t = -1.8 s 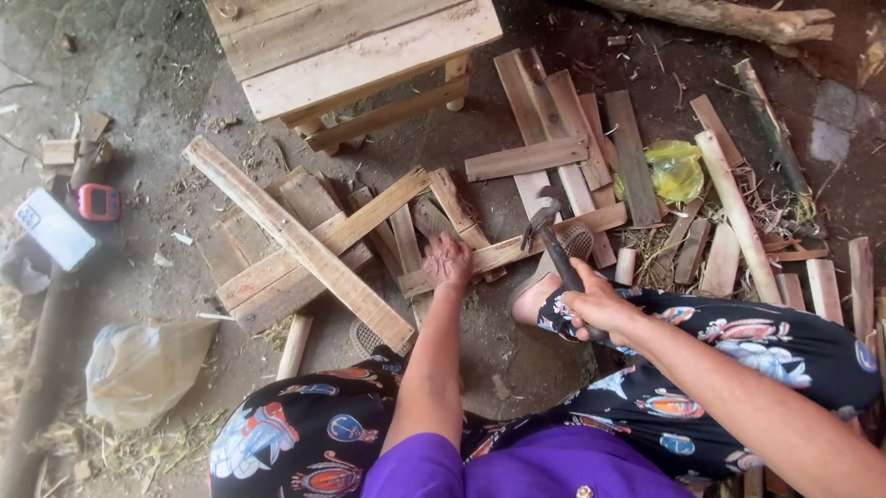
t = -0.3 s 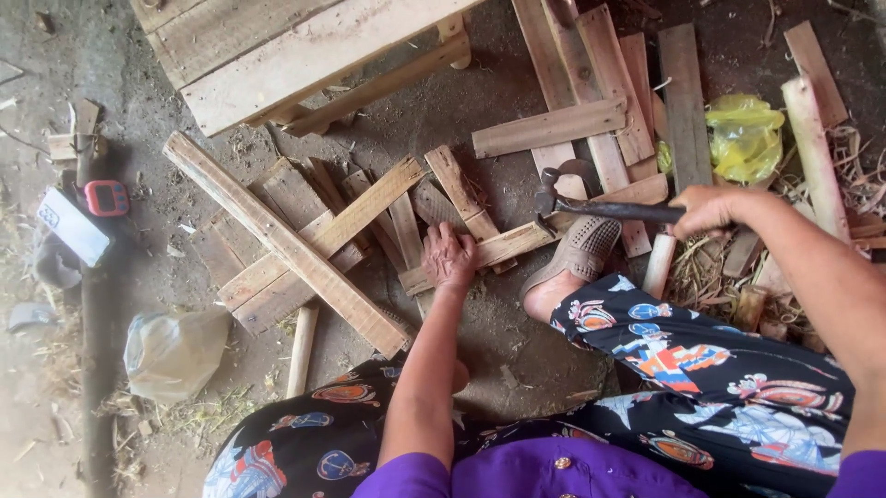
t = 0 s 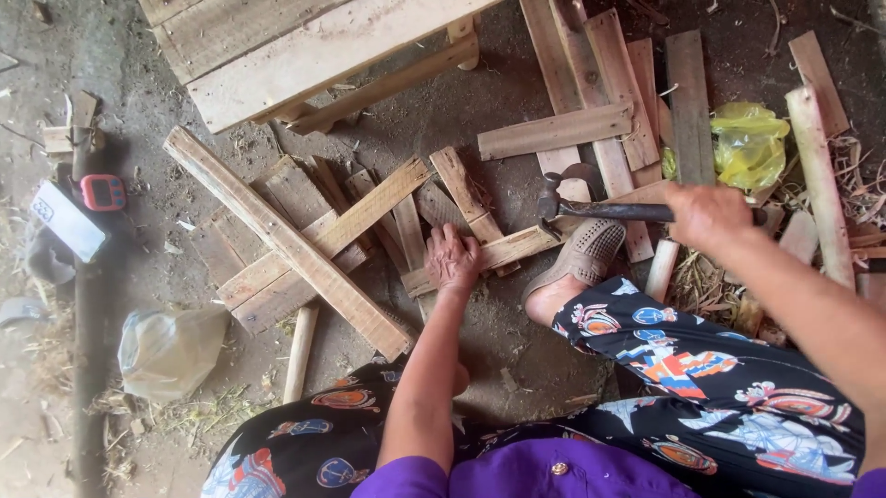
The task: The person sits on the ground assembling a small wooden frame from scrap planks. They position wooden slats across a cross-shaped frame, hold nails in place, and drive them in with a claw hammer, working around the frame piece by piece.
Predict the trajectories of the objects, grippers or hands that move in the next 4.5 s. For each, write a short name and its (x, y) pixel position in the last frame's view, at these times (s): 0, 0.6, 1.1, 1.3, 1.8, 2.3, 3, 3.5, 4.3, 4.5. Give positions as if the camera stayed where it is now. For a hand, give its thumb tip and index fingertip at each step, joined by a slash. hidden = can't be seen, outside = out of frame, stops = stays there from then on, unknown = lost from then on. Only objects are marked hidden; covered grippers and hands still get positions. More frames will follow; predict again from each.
claw hammer: (626, 212) (620, 206) (623, 197) (623, 189) (602, 229) (576, 273) (573, 292) (563, 288) (562, 333) (572, 354)
long narrow wooden slat: (537, 238) (532, 244) (533, 236) (532, 238) (532, 237) (526, 233) (523, 235) (523, 231) stops
left hand: (465, 241)/(456, 235) (465, 241)/(454, 233) (465, 239)/(454, 232) (463, 240)/(452, 233) (473, 237)/(455, 233) (495, 262)/(463, 243) (494, 263)/(470, 249) (493, 263)/(469, 248) (488, 251)/(464, 231) (496, 234)/(498, 229)
right hand: (693, 218)/(678, 205) (675, 201)/(659, 189) (681, 204)/(665, 197) (678, 184)/(670, 181) (649, 252)/(646, 242) (566, 313)/(575, 289) (563, 336)/(570, 302) (564, 339)/(568, 300) (572, 408)/(570, 351) (575, 420)/(563, 366)

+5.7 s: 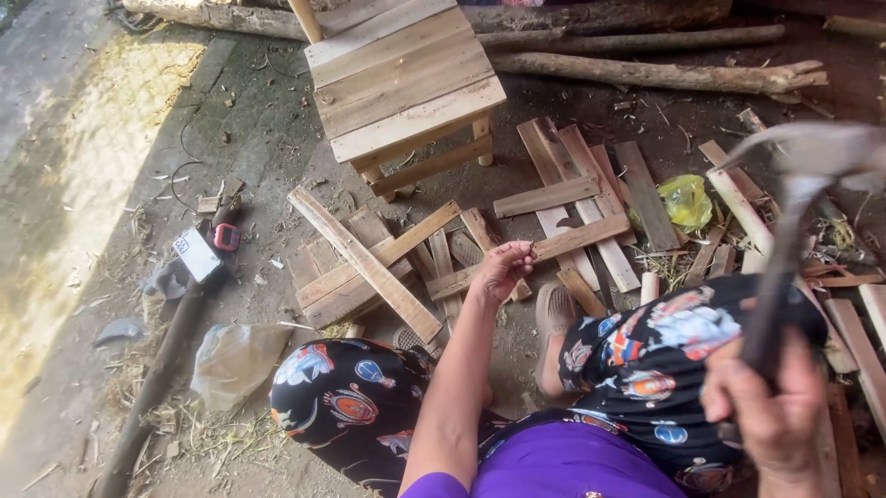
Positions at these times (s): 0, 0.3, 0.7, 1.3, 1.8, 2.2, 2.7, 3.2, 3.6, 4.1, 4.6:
claw hammer: (778, 277) (852, 337) (767, 301) (797, 291) (827, 223) (764, 174) (664, 175) (620, 210) (583, 238) (562, 233) (551, 226)
short flat wooden plank: (545, 196) (545, 196) (545, 196) (545, 196) (545, 196) (545, 196) (558, 191) (582, 158) stops
small metal nail: (532, 255) (527, 257) (503, 256) (512, 239) hidden hidden hidden hidden (505, 222) (506, 212) (503, 210)
left hand: (526, 247)/(529, 246) (517, 248)/(519, 245) (490, 259)/(492, 256) (507, 241)/(505, 231) (512, 239)/(513, 226) (505, 226)/(502, 199) (508, 212)/(516, 198) (504, 205)/(502, 200) (502, 232)/(496, 232) (505, 223)/(501, 224) (505, 219)/(500, 221)
right hand: (725, 370)/(741, 314) (815, 318)/(832, 271) (736, 356)/(748, 332) (722, 329)/(734, 301) (811, 280)/(793, 256) (728, 229)/(717, 206) (637, 205)/(637, 193) (604, 224)/(603, 224) (579, 258)/(578, 255) (567, 262)/(574, 252) (560, 252)/(569, 238)

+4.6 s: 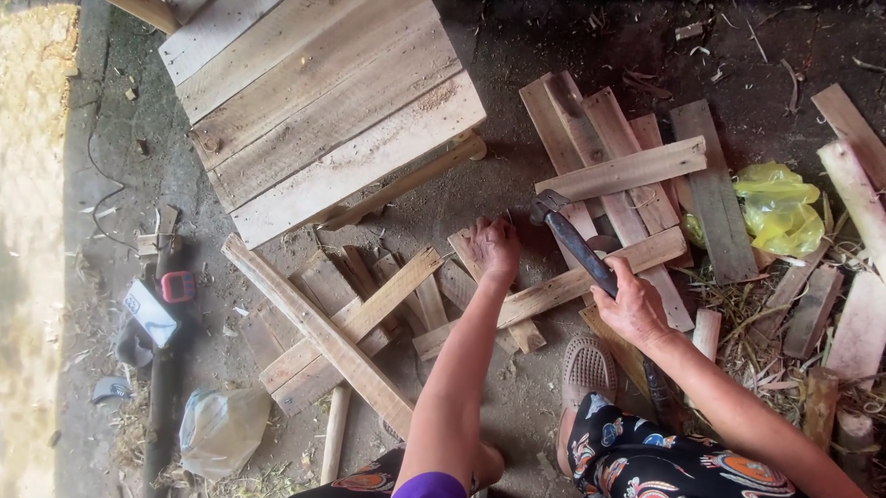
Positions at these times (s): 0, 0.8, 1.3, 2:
claw hammer: (579, 249) (571, 249) (563, 248) (555, 251)
right hand: (594, 292)/(605, 266) (586, 291)/(595, 265) (577, 285)/(585, 260) (571, 284)/(573, 256)

